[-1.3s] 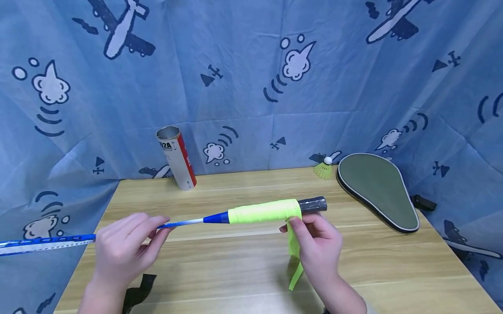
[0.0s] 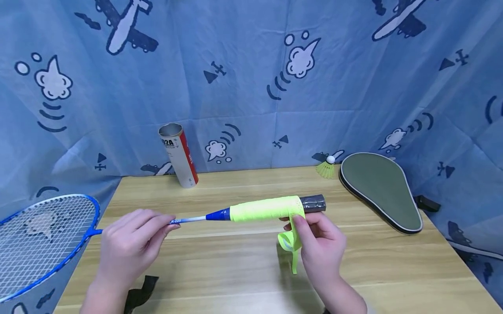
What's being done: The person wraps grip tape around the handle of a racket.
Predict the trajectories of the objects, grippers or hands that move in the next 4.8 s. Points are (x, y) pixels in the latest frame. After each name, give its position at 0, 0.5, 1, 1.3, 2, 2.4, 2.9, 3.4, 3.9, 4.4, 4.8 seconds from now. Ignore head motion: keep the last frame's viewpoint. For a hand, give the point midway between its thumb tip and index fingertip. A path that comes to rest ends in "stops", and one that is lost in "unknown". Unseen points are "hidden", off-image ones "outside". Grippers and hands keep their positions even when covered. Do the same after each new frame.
left hand: (185, 224) (182, 227) (184, 228) (184, 228) (184, 228) (184, 230) (183, 229) (186, 231) stops

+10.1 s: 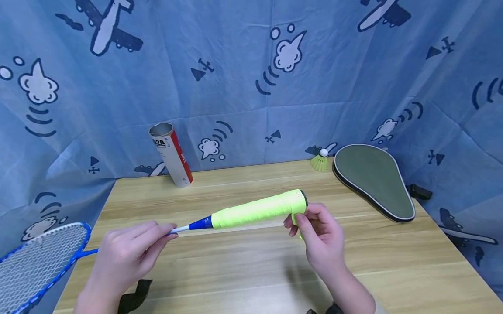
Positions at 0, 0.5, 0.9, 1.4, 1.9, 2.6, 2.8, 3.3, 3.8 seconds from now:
blue badminton racket: (174, 230) (176, 232) (178, 232) (182, 230) (180, 233) (179, 233) (180, 233) (178, 232) (185, 238)
neon yellow grip tape: (260, 208) (260, 214) (259, 211) (258, 210) (256, 212) (254, 213) (254, 214) (251, 214) (256, 220)
left hand: (184, 236) (185, 235) (189, 236) (192, 235) (191, 237) (188, 239) (191, 239) (187, 238) (195, 244)

